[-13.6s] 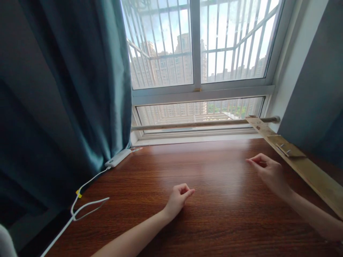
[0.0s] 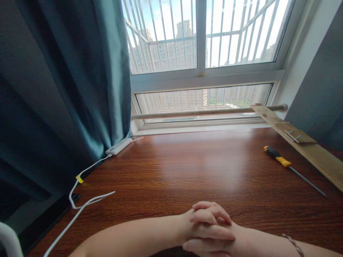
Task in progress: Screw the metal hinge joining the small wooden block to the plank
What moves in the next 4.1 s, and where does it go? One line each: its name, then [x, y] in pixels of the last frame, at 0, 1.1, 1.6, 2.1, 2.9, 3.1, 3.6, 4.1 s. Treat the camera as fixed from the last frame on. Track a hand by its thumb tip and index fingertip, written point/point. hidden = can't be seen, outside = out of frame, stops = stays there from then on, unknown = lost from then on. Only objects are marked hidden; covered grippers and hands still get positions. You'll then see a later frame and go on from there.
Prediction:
left hand: [212, 199]/[203, 197] [209, 210]/[200, 195] [207, 204]/[201, 197] [211, 198]/[203, 197] [207, 204]/[202, 198] [210, 199]/[203, 199] [206, 202]/[199, 199] [207, 205]/[199, 198]
right hand: [203, 250]/[190, 248] [202, 236]/[192, 241] unknown

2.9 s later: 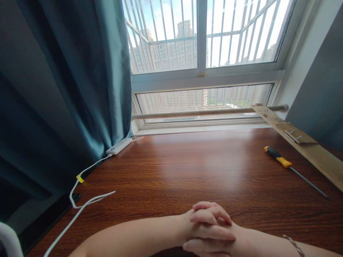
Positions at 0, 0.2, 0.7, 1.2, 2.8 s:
right hand: [204, 242]/[195, 247] [205, 248]/[192, 244] [206, 250]/[193, 251] [204, 248]/[192, 246] [205, 237]/[194, 247]

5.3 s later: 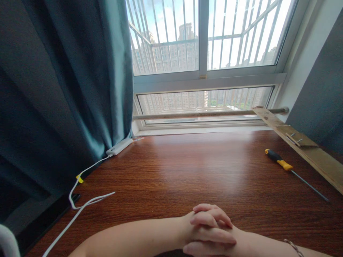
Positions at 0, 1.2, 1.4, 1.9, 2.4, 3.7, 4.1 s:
yellow and black screwdriver: [288, 167] [288, 167] [288, 167] hidden hidden [201, 178] [201, 178]
left hand: [213, 215]/[205, 201] [219, 208]/[213, 186] [213, 188]/[213, 188] [215, 192]/[197, 202] [212, 186]/[198, 199] [198, 170]/[198, 167] [198, 171]/[197, 165]

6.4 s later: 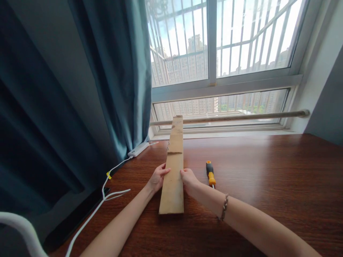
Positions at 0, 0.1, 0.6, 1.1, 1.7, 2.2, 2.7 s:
wooden plank with hinged block: [175, 157] [176, 157] [177, 157] [178, 157] [177, 157] [194, 164] [204, 167]
left hand: [172, 170]/[174, 164] [172, 170]/[175, 165] [171, 169]/[175, 165] [167, 159]/[167, 155] [178, 150]/[169, 140] [193, 154]/[184, 144] [203, 158]/[193, 146]
right hand: [174, 168]/[172, 172] [176, 169]/[174, 172] [180, 168]/[180, 170] [185, 162]/[185, 161] [181, 160]/[182, 150] unknown

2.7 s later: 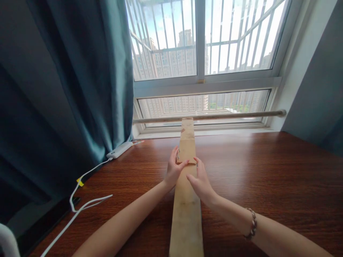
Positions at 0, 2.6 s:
wooden plank with hinged block: [187, 171] [191, 162]
left hand: [188, 159]/[178, 146] [180, 149]/[179, 146]
right hand: [189, 175]/[193, 159] [204, 156]/[206, 157]

